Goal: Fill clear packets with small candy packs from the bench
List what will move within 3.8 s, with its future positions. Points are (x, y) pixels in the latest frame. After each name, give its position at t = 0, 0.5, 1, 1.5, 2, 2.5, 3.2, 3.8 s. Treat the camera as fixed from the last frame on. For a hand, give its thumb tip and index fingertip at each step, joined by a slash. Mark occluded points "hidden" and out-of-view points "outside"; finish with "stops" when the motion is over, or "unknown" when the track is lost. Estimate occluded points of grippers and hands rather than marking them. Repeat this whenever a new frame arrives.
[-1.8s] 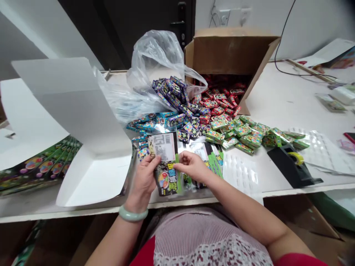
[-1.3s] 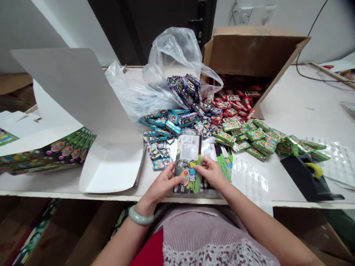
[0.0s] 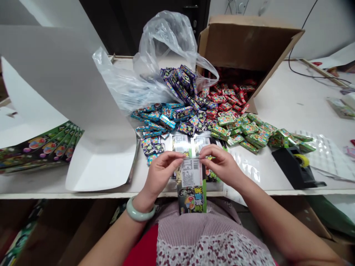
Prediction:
clear packet with black and green print: (192, 185) (191, 187) (196, 186) (196, 181) (201, 182) (194, 185) (178, 166) (187, 166)
green candy pack: hidden hidden hidden hidden hidden hidden (231, 119) (243, 127)
left hand: (183, 161)/(182, 158) (184, 162)/(186, 166) (186, 167)/(188, 164) (187, 158)/(186, 155) (194, 161)/(193, 158) (193, 162)/(191, 161) (162, 144)/(161, 139) (174, 167)/(176, 149)
right hand: (201, 162)/(200, 161) (199, 163)/(201, 167) (202, 167)/(199, 164) (248, 159)/(244, 156) (240, 156)/(238, 159) (194, 156)/(199, 160) (233, 124)/(231, 125) (249, 126)/(248, 122)

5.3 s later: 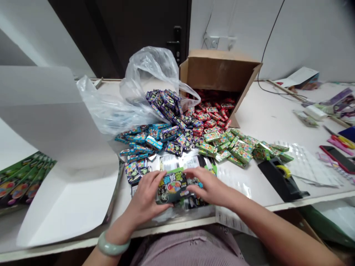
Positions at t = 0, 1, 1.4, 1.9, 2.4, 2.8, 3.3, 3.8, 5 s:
clear packet with black and green print: (171, 186) (163, 182) (165, 185) (165, 186) (165, 185) (170, 185) (168, 187) (161, 187) (165, 187)
red candy pack: hidden (199, 154) (195, 170) (198, 172) (198, 170) (192, 178) (183, 179) hidden hidden
purple candy pack: hidden hidden hidden hidden hidden hidden (172, 153) (171, 149) (183, 181)
left hand: (170, 202)/(167, 173) (162, 197)/(156, 170) (164, 203)/(160, 174) (165, 202)/(160, 173) (165, 201)/(160, 173) (169, 202)/(163, 172) (169, 205)/(163, 173) (161, 204)/(153, 174) (166, 204)/(158, 174)
right hand: (188, 191)/(182, 175) (203, 163)/(199, 158) (198, 180)/(193, 159) (195, 180)/(201, 165) (198, 181)/(199, 163) (197, 188)/(188, 166) (185, 195)/(180, 171) (172, 151)/(172, 146) (187, 179)/(185, 168)

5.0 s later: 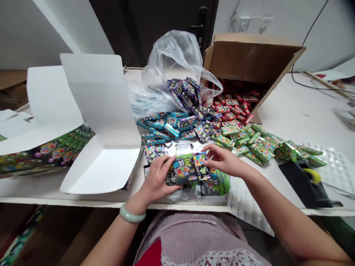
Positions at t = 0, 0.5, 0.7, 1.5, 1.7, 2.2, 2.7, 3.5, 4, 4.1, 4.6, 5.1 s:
clear packet with black and green print: (181, 169) (179, 171) (180, 171) (168, 167) (165, 170) (165, 169) (171, 169) (183, 173) (188, 174) (187, 172) (193, 165) (192, 194)
blue candy pack: hidden hidden hidden (170, 130) (169, 131) (193, 138) (207, 159) (207, 169) (207, 169) (200, 167) hidden hidden
left hand: (181, 185)/(176, 156) (178, 187)/(175, 157) (179, 188)/(176, 158) (173, 183)/(162, 155) (168, 184)/(156, 157) (168, 183)/(158, 157) (175, 182)/(167, 156) (182, 189)/(178, 160) (188, 195)/(183, 162) (188, 192)/(181, 160) (195, 187)/(184, 156) (185, 178)/(183, 168)
right hand: (204, 165)/(202, 155) (203, 166)/(197, 156) (201, 165)/(196, 156) (186, 141)/(184, 145) (172, 138)/(173, 132) (197, 146)/(198, 134) (210, 167)/(206, 148) (209, 187)/(197, 163) (202, 193)/(191, 159) (197, 186)/(193, 153) (203, 166)/(213, 150) (204, 173)/(199, 171)

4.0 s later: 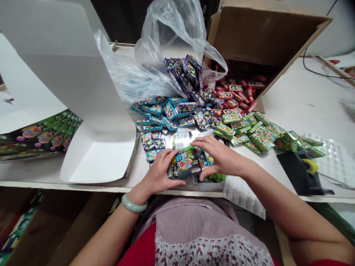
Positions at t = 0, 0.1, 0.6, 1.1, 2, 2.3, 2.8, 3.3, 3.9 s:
clear packet with black and green print: (184, 163) (184, 161) (188, 155) (188, 184) (181, 188) (180, 189) (181, 188) (199, 182) (204, 180)
blue candy pack: (205, 158) (198, 155) hidden hidden hidden hidden hidden hidden hidden
left hand: (184, 183)/(179, 150) (184, 179)/(177, 148) (191, 176)/(180, 143) (181, 166)/(180, 156) (181, 158)/(180, 160) (181, 162)/(181, 166) (181, 173)/(183, 171) (179, 166)/(181, 163) (182, 161)/(181, 158)
right hand: (199, 181)/(188, 147) (194, 174)/(191, 141) (201, 155)/(212, 138) (202, 161)/(196, 159) (191, 163)/(196, 163) (193, 164)/(195, 168) (194, 173)/(193, 171) (199, 167)/(196, 163) (244, 159)/(241, 158)

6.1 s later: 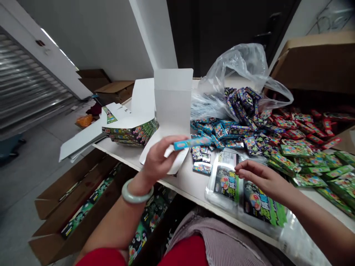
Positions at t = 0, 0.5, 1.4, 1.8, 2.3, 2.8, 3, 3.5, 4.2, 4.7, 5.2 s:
clear packet with black and green print: (192, 143) (171, 144) stops
clear packet with black and green print: (226, 177) (226, 177) (225, 174) (247, 177) (243, 192) (226, 179) (218, 177) (217, 179) (239, 207) outside outside
left hand: (180, 151)/(184, 141) (180, 158)/(184, 151) (214, 162)/(211, 152) (227, 174)/(231, 164) (221, 168)/(222, 159) (222, 177)/(223, 171) (215, 173)/(217, 166) (218, 176)/(218, 168) (222, 186)/(222, 177) (234, 190)/(226, 163) (243, 207)/(243, 190)
right hand: (236, 172)/(234, 173) (217, 193)/(214, 193) (226, 153)/(227, 153) (244, 173)/(241, 172) (244, 180)/(247, 155) (231, 176)/(230, 167) (229, 171)/(226, 165) unknown

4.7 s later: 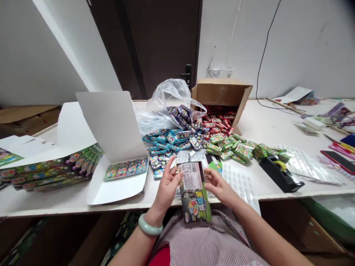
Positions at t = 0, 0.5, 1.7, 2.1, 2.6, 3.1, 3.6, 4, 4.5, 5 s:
clear packet with black and green print: (194, 191) (200, 199) (200, 187) (202, 186) (204, 184) (207, 184) (204, 184) (204, 185) (178, 153) (182, 162)
left hand: (182, 171)/(176, 157) (191, 182)/(190, 171) (193, 173)/(195, 173) (195, 175)/(198, 172) (194, 170)/(194, 168) (198, 170)/(198, 168) (198, 170)/(198, 169) (200, 171)/(198, 168) (167, 149)/(162, 149) (178, 167)/(173, 157)
right hand: (201, 185)/(201, 175) (208, 181)/(205, 168) (205, 173)/(206, 173) (208, 173)/(206, 171) (234, 163)/(232, 162) (233, 162)/(234, 164) (202, 166)/(205, 168) (200, 167)/(202, 167) (216, 145)/(218, 145) (219, 147)/(219, 145)

